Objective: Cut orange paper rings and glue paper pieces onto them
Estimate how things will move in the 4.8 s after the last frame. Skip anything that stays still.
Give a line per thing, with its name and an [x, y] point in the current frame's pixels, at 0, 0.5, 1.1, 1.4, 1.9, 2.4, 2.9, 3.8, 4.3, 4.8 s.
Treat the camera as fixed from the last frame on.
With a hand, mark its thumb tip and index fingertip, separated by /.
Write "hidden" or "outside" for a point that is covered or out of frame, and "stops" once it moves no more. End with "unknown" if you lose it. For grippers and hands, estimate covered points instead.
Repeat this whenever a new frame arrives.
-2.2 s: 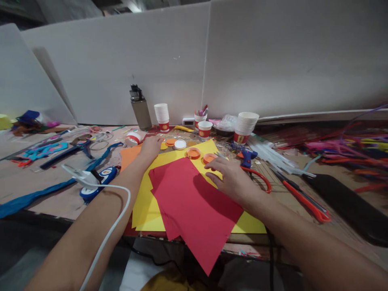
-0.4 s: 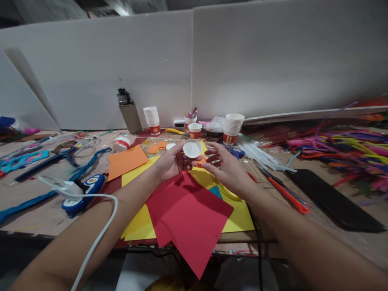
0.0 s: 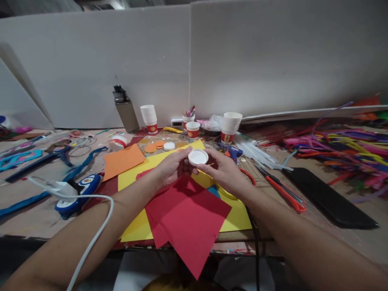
white paper cup bottom: [198, 158] [197, 157] [181, 141] [196, 164] [192, 178] [195, 182] [195, 182] [203, 161] [197, 157] [188, 152]
orange paper ring: [182, 155] [182, 155] [182, 155] [182, 155] [182, 154] [191, 153] [197, 156] [154, 137] [135, 137] [161, 153]
orange paper ring: [198, 160] [198, 160] [198, 160] [198, 160] [198, 160] [198, 160] [198, 161] [197, 162] [196, 161] [188, 155]
left hand: [192, 146]/[198, 157] [189, 146]/[200, 158] [179, 133]/[183, 137] [204, 168]/[195, 155] [180, 159]/[181, 155] [187, 159]/[186, 160] [201, 160]/[196, 147] [147, 127]/[157, 130] [123, 130]/[139, 128] [155, 142]/[164, 144]
right hand: [198, 165]/[195, 154] [198, 162]/[192, 160] [202, 158]/[204, 147] [197, 174]/[194, 156] [191, 184]/[191, 175] [202, 166]/[197, 153] [200, 165]/[201, 164] [198, 166]/[197, 153] [196, 165]/[195, 156] [184, 157]/[185, 146]

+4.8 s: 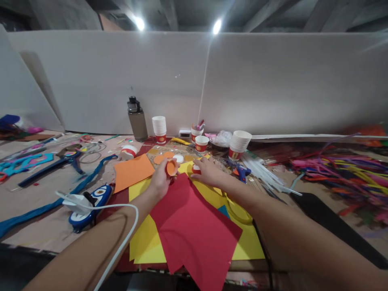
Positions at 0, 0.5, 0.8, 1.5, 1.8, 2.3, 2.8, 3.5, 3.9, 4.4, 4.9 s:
orange paper ring: [172, 168] [182, 170] [178, 162] [183, 170] [183, 170] [182, 165] [174, 163] [198, 180] [196, 178] [194, 179] [191, 175]
left hand: [167, 157]/[175, 160] [180, 163]/[186, 164] [184, 164]/[184, 162] [189, 170]/[187, 166] [186, 169]/[185, 161] [190, 172]/[186, 162] [178, 160]/[176, 159] [203, 190]/[200, 170] [200, 187]/[199, 171] [201, 188]/[197, 173] [194, 175]/[193, 172]
right hand: [192, 173]/[193, 160] [197, 146]/[195, 148] [195, 154]/[193, 155] [201, 193]/[198, 193] [201, 201]/[197, 199] [200, 207]/[195, 200] [190, 238]/[180, 208] [204, 189]/[201, 190] [208, 189]/[205, 189] [232, 195]/[233, 186] [236, 199]/[233, 182]

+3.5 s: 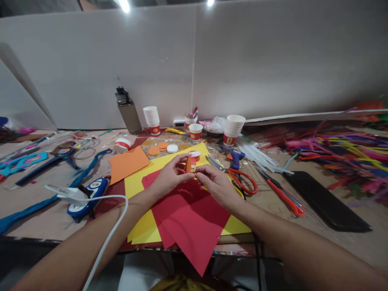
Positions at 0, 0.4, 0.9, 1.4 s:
left hand: [195, 175]/[193, 156] [193, 172]/[192, 157] [194, 173]/[191, 160] [187, 161]/[187, 159]
right hand: [196, 173]/[194, 175] [200, 173]/[197, 174] [226, 178]/[227, 169] [230, 181]/[227, 166]

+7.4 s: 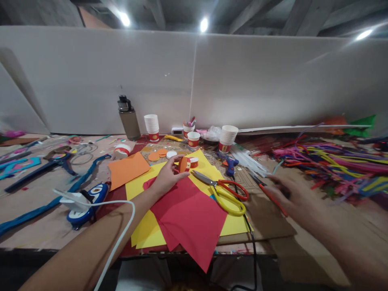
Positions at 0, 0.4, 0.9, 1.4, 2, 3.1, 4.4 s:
orange paper ring: [184, 164] [180, 162] [175, 158] [179, 159] [183, 161] stops
yellow-handled scissors: [219, 191] [217, 189] [234, 181] [214, 178] [213, 187] stops
left hand: [190, 172]/[184, 156] [182, 162]/[182, 158] [169, 151]/[180, 157] [172, 152]/[181, 155] [180, 160]/[185, 152] stops

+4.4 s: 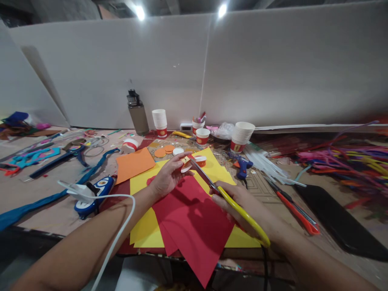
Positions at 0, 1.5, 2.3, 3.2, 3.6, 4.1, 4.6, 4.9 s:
yellow-handled scissors: [221, 192] [222, 193] [221, 192] [221, 184] [220, 184] [220, 184] [218, 185] [221, 183]
left hand: [185, 162]/[191, 152] [187, 165]/[193, 155] [187, 167]/[193, 155] [186, 161]/[185, 162] [186, 161]/[185, 161] [186, 162]/[186, 161] [186, 164]/[188, 152] [186, 161]/[186, 149]
right hand: [210, 197]/[219, 204] [210, 195]/[219, 204] [210, 194]/[219, 204] [219, 188]/[215, 178] [218, 189]/[215, 179] [217, 189]/[216, 181] [213, 188]/[216, 183] [213, 187]/[216, 177]

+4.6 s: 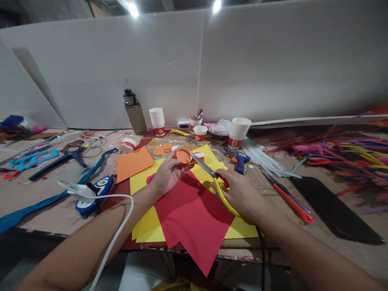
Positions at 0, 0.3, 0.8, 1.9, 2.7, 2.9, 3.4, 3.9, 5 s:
orange paper ring: [183, 156] [184, 155] [189, 159] [188, 160] [189, 162] [192, 167] [188, 166] [191, 170] [186, 167]
left hand: [184, 160]/[185, 149] [184, 158]/[184, 145] [192, 166]/[187, 150] [188, 164]/[190, 151] [182, 159]/[192, 153] [186, 163]/[195, 156] [180, 157]/[194, 159] [183, 158]/[196, 160] [179, 153]/[194, 160]
right hand: [211, 183]/[214, 178] [211, 182]/[214, 172] [210, 181]/[213, 174] [214, 180]/[215, 172] [219, 181]/[218, 174] [217, 182]/[216, 173] [223, 184]/[217, 175] [217, 183]/[215, 174] [221, 184]/[216, 175]

